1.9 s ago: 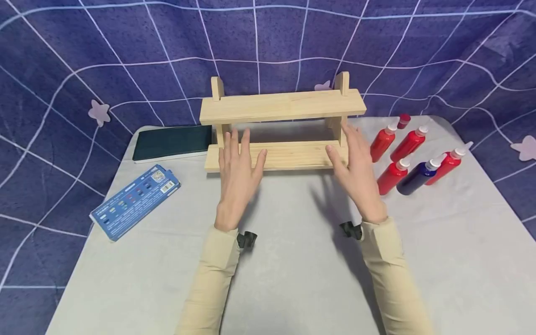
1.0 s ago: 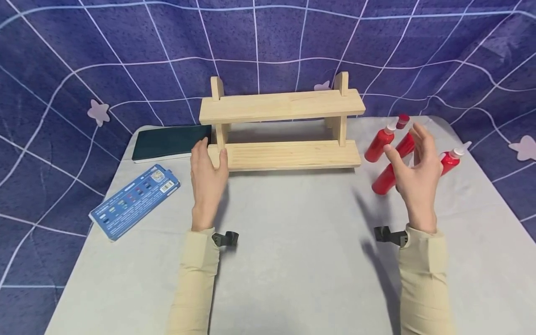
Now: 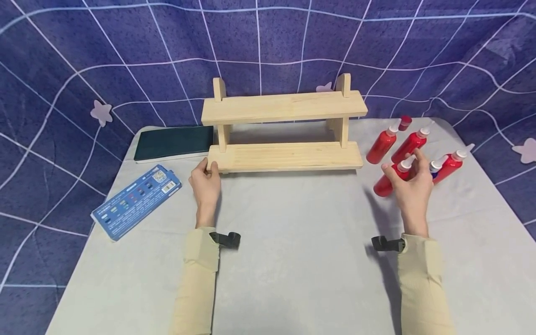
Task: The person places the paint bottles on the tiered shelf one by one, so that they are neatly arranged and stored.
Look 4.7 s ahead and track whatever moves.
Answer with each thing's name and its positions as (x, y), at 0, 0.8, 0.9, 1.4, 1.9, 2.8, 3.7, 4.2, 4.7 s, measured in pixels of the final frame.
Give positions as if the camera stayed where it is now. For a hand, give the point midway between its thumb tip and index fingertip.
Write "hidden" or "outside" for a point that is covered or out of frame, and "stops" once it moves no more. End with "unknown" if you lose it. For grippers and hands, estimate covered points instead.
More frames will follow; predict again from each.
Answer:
red paint bottle: (391, 180) (392, 176) (392, 176) (390, 158) (366, 141) (352, 140) stops
right hand: (395, 156) (384, 172) (383, 171) (377, 154) (355, 139) (341, 136) (422, 133) (431, 147) (413, 168)

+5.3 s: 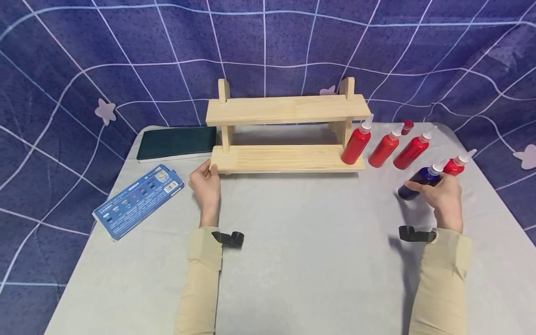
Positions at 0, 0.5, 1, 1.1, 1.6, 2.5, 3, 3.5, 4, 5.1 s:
dark blue paint bottle: (420, 181) (402, 165) (363, 159) (358, 157) (331, 147) (324, 142) stops
right hand: (406, 180) (392, 167) (355, 159) (350, 158) (326, 146) (319, 141) (320, 131) (362, 120) (443, 127) (445, 163)

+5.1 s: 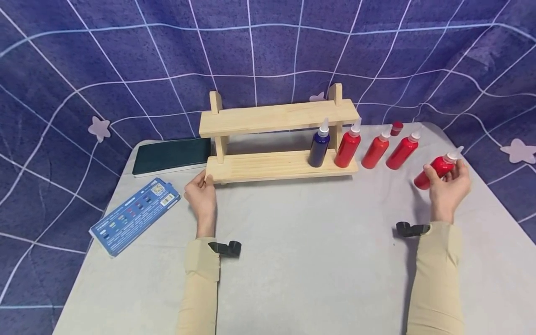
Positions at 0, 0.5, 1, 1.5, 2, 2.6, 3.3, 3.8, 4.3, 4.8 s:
red paint bottle: (435, 171) (434, 171) (437, 151) (418, 138) (365, 133) (302, 142) (293, 149) stops
right hand: (435, 162) (422, 168) (426, 148) (405, 134) (350, 133) (292, 142) (284, 149) (283, 149) (291, 133) (344, 120)

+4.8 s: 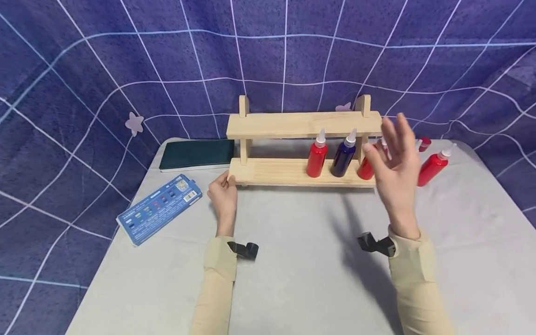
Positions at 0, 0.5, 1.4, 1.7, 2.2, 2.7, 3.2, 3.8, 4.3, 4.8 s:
orange-red paint bottle: (399, 166) (399, 166) (402, 164) (400, 164) (414, 151) (422, 142) (389, 143) (331, 159) (296, 159) (290, 159)
right hand: (375, 131) (431, 131) (398, 156) (394, 161) (405, 147) (413, 137) (377, 141) (322, 159) (288, 159) (282, 157)

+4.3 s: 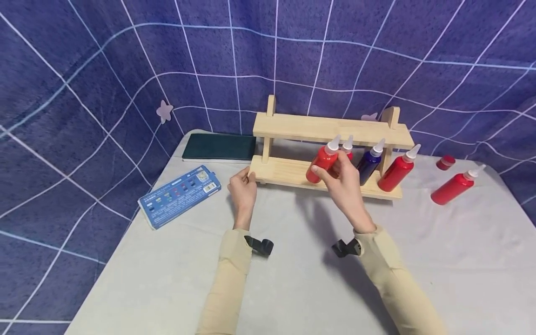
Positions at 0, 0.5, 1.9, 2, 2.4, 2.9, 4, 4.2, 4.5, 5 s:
red paint bottle: (454, 187) (454, 187) (454, 187) (454, 187) (454, 187) (454, 187) (465, 182) (476, 175) (496, 159) (470, 144)
right hand: (313, 161) (306, 159) (355, 138) (372, 137) (448, 135) (478, 162) (450, 178) (460, 171) (478, 156) (446, 141)

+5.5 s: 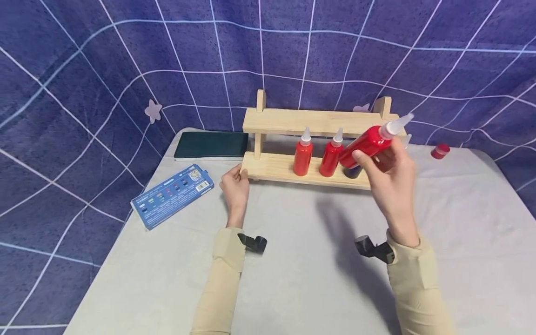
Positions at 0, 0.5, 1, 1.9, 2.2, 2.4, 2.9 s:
red paint bottle: (368, 145) (321, 155) (282, 153) (270, 152) stops
right hand: (356, 144) (311, 154) (274, 153) (262, 149) (263, 148) (263, 148) (263, 132)

